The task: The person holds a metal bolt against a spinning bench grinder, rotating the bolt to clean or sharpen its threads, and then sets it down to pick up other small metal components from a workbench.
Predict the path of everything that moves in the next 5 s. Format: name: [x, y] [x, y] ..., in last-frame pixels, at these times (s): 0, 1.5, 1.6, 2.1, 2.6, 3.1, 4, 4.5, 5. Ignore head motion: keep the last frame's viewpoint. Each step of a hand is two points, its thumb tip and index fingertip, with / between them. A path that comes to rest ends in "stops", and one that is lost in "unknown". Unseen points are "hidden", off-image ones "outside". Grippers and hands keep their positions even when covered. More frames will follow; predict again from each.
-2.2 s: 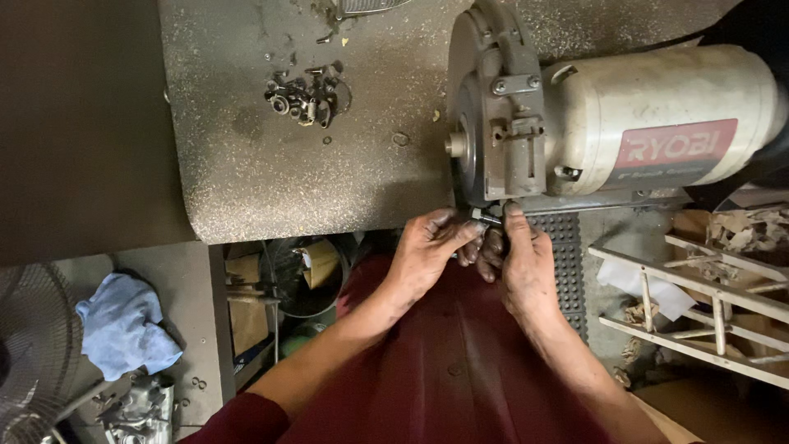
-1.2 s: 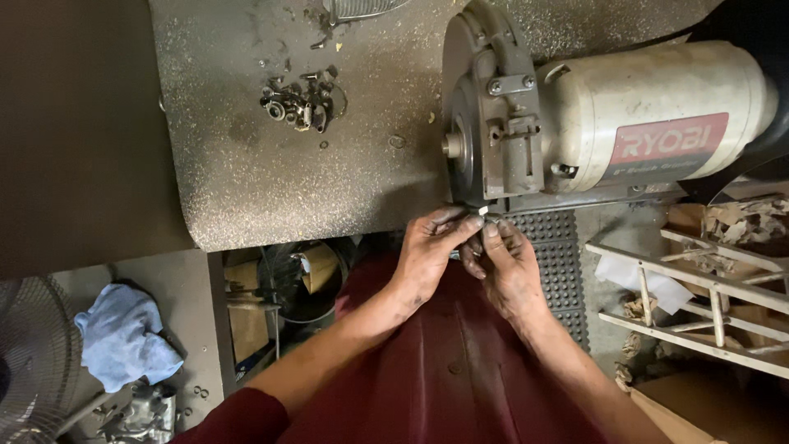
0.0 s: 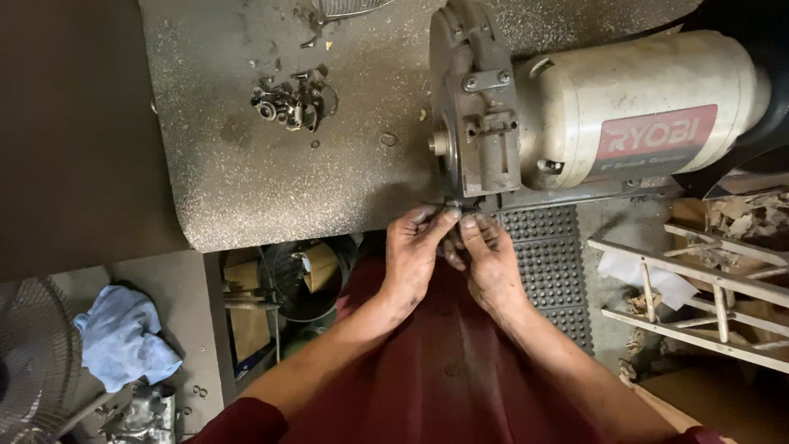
large hex-head metal bolt: [459, 208] [476, 214] [477, 213] [471, 219] [470, 212] [469, 213] [463, 214] [461, 213] [472, 217]
left hand: [452, 209]/[452, 215] [473, 216]/[473, 220] [472, 216]/[472, 219] [465, 228]/[464, 228] [464, 220]/[465, 221] [464, 219]/[464, 222] stops
right hand: [467, 214]/[460, 233] [485, 221]/[470, 239] [484, 222]/[471, 240] [477, 231]/[464, 251] [477, 222]/[463, 241] [475, 222]/[462, 240] [471, 225]/[458, 246] [470, 219]/[458, 243] [482, 226]/[467, 242]

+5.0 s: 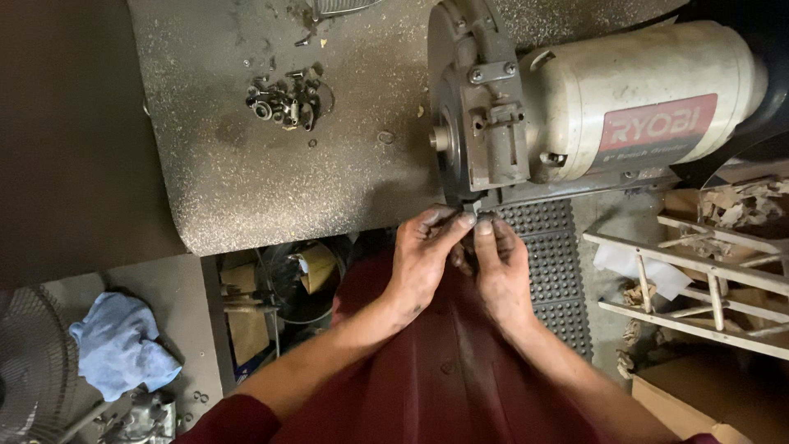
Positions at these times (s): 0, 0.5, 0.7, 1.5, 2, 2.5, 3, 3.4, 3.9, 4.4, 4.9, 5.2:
large hex-head metal bolt: [475, 211] [480, 211] [479, 203] [460, 204] [474, 261] [406, 251] [297, 206] [269, 180] [247, 159] [249, 133] [229, 86] [218, 9]
left hand: [470, 219]/[467, 222] [480, 218]/[475, 218] [477, 208]/[474, 212] [460, 209]/[458, 212] [465, 272]/[465, 243] [389, 255]/[389, 228] [281, 210]/[272, 188] [246, 194]/[239, 169] [222, 166]/[214, 141] [245, 144]/[241, 126] [216, 95]/[213, 87] [224, 17]/[217, 11]
right hand: [485, 220]/[470, 237] [490, 220]/[476, 239] [485, 213]/[473, 233] [470, 212]/[459, 232] [482, 261]/[463, 254] [413, 249]/[407, 224] [317, 226]/[319, 197] [301, 185]/[298, 164] [287, 169]/[285, 147] [286, 172]/[290, 163] [283, 145]/[289, 140] [290, 147]/[295, 143]

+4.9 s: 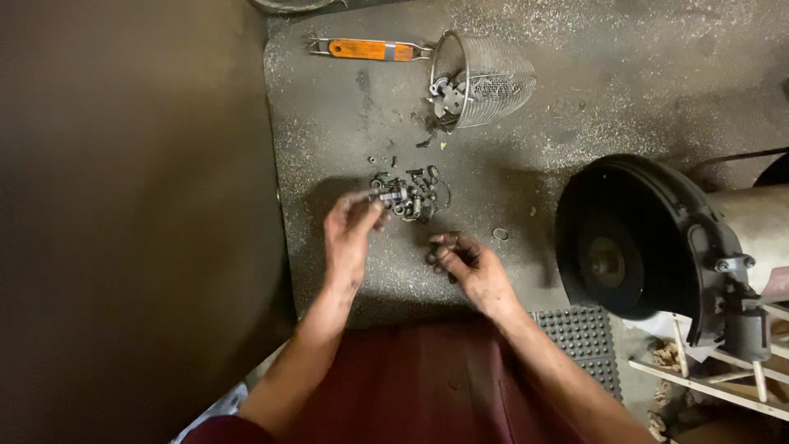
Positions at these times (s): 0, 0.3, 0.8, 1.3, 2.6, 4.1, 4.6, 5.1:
large hex-head metal bolt: [391, 196] [386, 130] hidden hidden hidden hidden hidden hidden
small dark metal screw: hidden hidden hidden [465, 178] [599, 354] [617, 326] [620, 327] [628, 330]
left hand: [380, 205]/[374, 195] [392, 138]/[382, 130] [434, 110]/[427, 99] [469, 189]/[470, 180] [601, 368]/[601, 345] [610, 324]/[603, 322] [615, 325]/[608, 323] [620, 335]/[614, 333]
right hand: [437, 252]/[433, 242] [443, 253]/[439, 245] [471, 266]/[464, 260] [488, 263]/[485, 250] [598, 365]/[597, 349] [633, 327]/[625, 338] [634, 324]/[623, 337] [640, 333]/[624, 346]

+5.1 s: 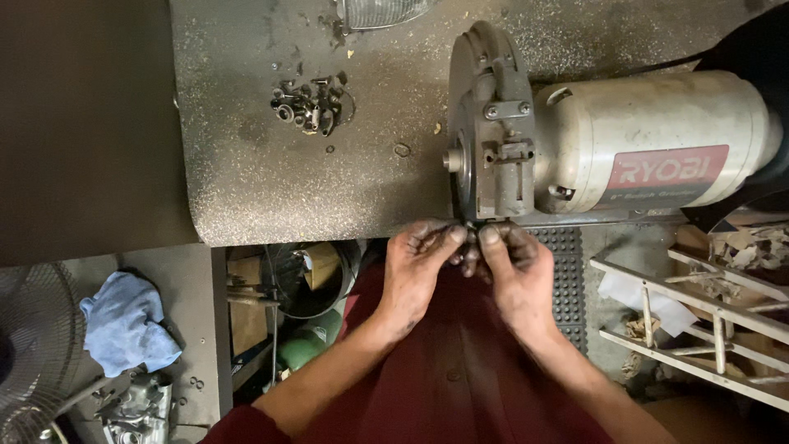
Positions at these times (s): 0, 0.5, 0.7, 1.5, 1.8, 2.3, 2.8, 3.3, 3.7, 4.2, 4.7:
small dark metal screw: [472, 228] [463, 248] [462, 241] [467, 229] [469, 227] [473, 225] [474, 225] [473, 225] [475, 226] [480, 223] [481, 224]
left hand: [462, 233]/[462, 234] [457, 250]/[454, 236] [456, 245]/[454, 236] [462, 231]/[460, 225] [460, 227]/[459, 226] [462, 227]/[463, 230] [462, 227]/[461, 230] [466, 228]/[465, 231] [463, 227]/[461, 231] [477, 229]/[475, 232] [477, 228]/[474, 233]
right hand: [480, 229]/[468, 246] [466, 261]/[477, 250] [459, 251]/[468, 250] [473, 229]/[473, 239] [479, 228]/[477, 239] [481, 227]/[475, 237] [485, 224]/[476, 236] [489, 222]/[475, 238] [488, 223]/[475, 241] [491, 225]/[482, 239] [496, 221]/[485, 236]

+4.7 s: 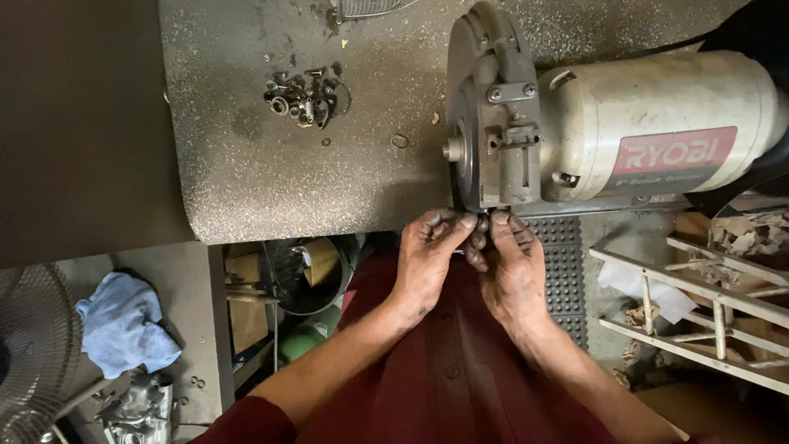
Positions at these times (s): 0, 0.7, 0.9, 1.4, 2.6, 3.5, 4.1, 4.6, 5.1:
small dark metal screw: [483, 215] [476, 252] [480, 256] [478, 250] hidden hidden hidden hidden hidden
silver metal pin: hidden hidden hidden hidden hidden [237, 84] [249, 103] [232, 99] [245, 114]
left hand: [479, 220]/[476, 225] [468, 257]/[464, 237] [475, 263]/[475, 245] [471, 255]/[472, 243] [301, 130]/[291, 113] [225, 95]/[223, 94] [237, 110]/[241, 109] [219, 104]/[223, 102] [232, 126]/[236, 119]
right hand: [499, 212]/[488, 227] [478, 267]/[480, 251] [481, 269]/[484, 253] [484, 255]/[486, 247] [315, 123]/[322, 126] [273, 55]/[277, 68] [352, 79]/[364, 72] [319, 85]/[329, 75] [322, 85]/[335, 74]

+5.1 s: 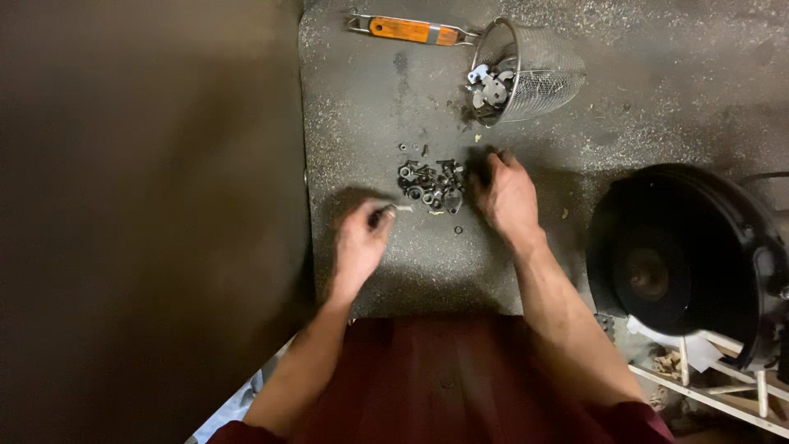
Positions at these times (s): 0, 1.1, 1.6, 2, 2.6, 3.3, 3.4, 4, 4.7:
silver metal pin: [401, 208] [465, 165] hidden hidden hidden hidden hidden hidden hidden
small metal coil spring: hidden hidden hidden hidden [409, 199] [563, 325] [574, 334] [630, 328] [644, 325]
left hand: [388, 219]/[391, 212] [462, 169]/[467, 171] [494, 92]/[483, 98] [452, 172]/[441, 170] [403, 206]/[405, 198] [571, 340]/[569, 322] [585, 350]/[589, 333] [627, 340]/[611, 324] [635, 329]/[620, 324]
right hand: [470, 181]/[481, 171] [481, 247]/[480, 242] [501, 275]/[498, 272] [494, 276]/[492, 275] [479, 291]/[476, 288] [557, 339]/[551, 323] [569, 344]/[563, 329] [640, 340]/[636, 333] [651, 335]/[647, 338]

